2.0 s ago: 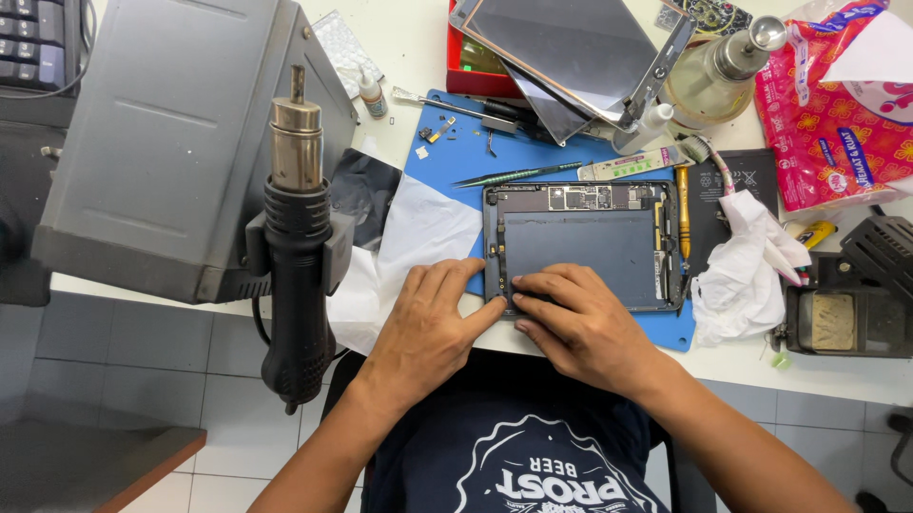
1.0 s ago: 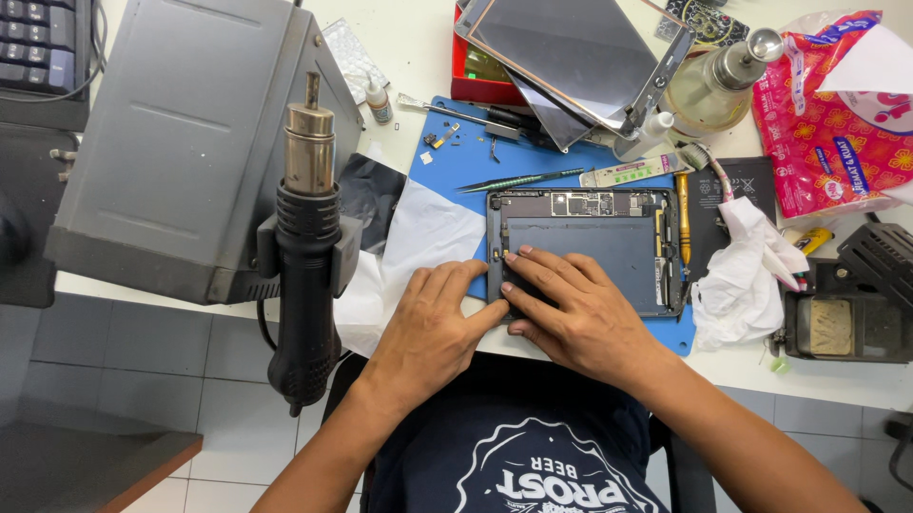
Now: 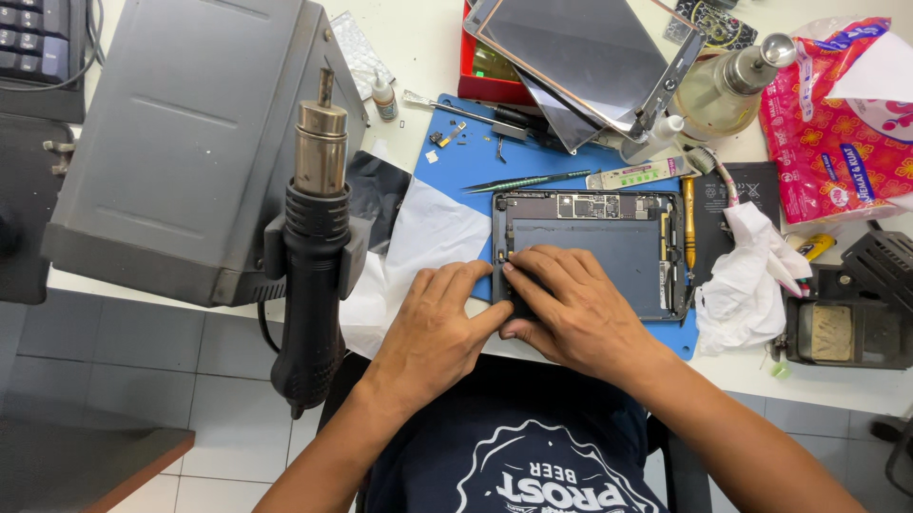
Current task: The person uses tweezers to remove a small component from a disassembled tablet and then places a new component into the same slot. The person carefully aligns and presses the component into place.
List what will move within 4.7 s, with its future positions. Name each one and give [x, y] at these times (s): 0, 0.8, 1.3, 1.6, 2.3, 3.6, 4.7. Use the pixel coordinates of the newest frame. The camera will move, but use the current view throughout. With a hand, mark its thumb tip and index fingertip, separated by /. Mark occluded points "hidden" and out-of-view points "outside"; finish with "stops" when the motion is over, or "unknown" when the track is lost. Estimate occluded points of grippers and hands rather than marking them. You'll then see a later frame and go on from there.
right hand: [499, 322]/[505, 272] [501, 317]/[505, 265] [498, 321]/[502, 267] [493, 321]/[501, 265] [507, 323]/[512, 268] [507, 304]/[515, 242] [521, 237]/[516, 231]

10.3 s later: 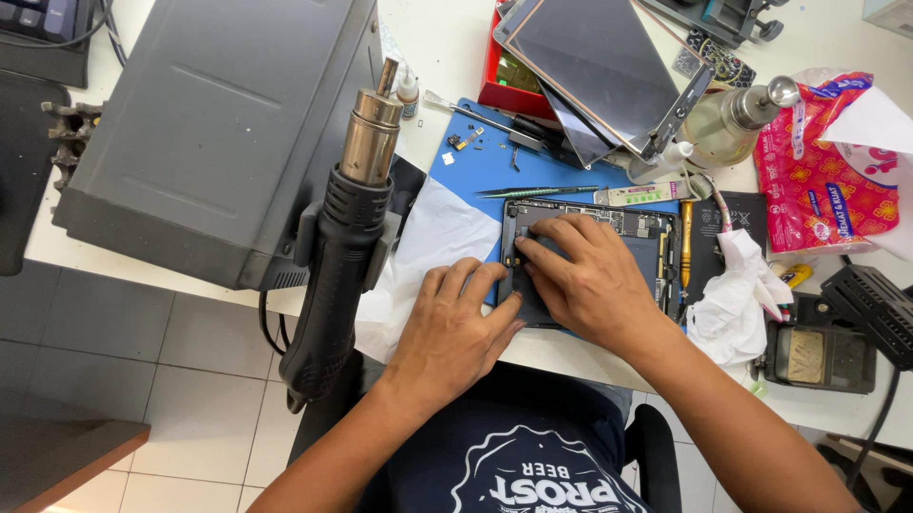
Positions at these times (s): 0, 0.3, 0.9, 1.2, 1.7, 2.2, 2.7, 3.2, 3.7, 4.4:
small flex cable component with gold connector: [466, 141] [466, 141] [466, 141] [466, 141] [466, 141] [466, 141] [470, 141] [520, 261] stops
left hand: [516, 319]/[515, 303] [516, 320]/[515, 303] [517, 321]/[517, 301] [519, 318]/[517, 303] [515, 317]/[517, 303] [526, 316]/[513, 302] [514, 297]/[508, 283] [501, 286]/[497, 271] [502, 284]/[499, 266] [509, 291]/[516, 266]
right hand: [528, 260]/[520, 245] [533, 259]/[518, 245] [548, 264]/[522, 250] [549, 278]/[521, 270] [542, 283]/[517, 269] [480, 166]/[476, 148] [462, 151]/[468, 148] [535, 255]/[529, 251] [528, 260]/[518, 256] [539, 263]/[532, 262]

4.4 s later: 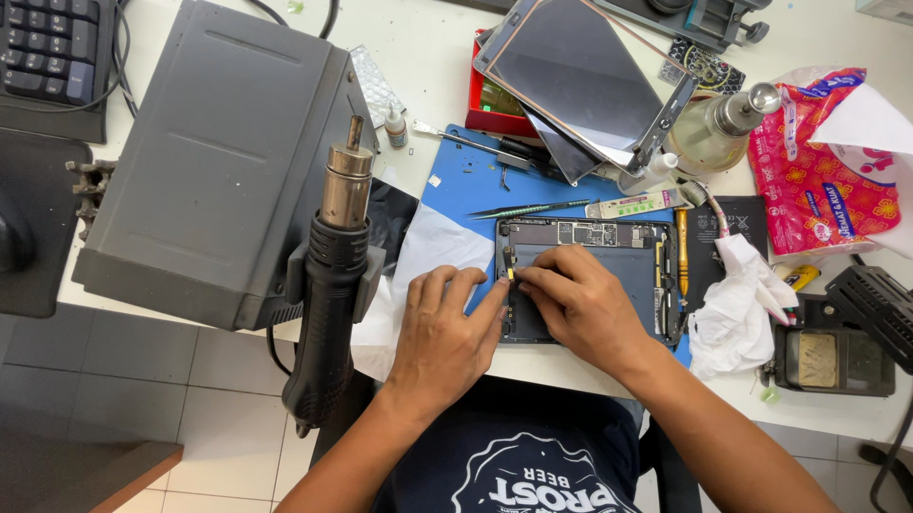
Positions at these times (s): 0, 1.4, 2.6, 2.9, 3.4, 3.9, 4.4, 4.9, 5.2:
right hand: [530, 278]/[522, 277] [524, 270]/[521, 258] [521, 273]/[527, 267] [520, 274]/[527, 266] [525, 270]/[522, 260] [527, 271]/[519, 260] [524, 268]/[516, 257] stops

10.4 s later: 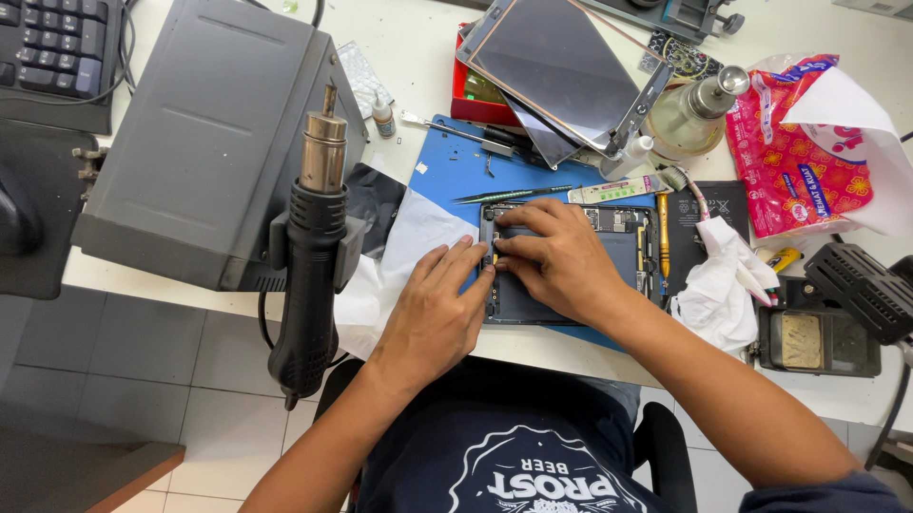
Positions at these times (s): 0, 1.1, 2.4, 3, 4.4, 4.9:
long black plastic strip part: [511, 152] [511, 152] [511, 152] [512, 149] [551, 218] [505, 258]
left hand: [484, 294]/[495, 269] [491, 255]/[477, 262] [497, 190]/[494, 177] [488, 154]/[491, 142] [523, 248]/[525, 229] [477, 253]/[481, 234]
right hand: [500, 256]/[498, 250] [510, 254]/[495, 248] [515, 259]/[506, 248] [516, 260]/[510, 244] [539, 232]/[529, 213] [514, 282]/[507, 263]

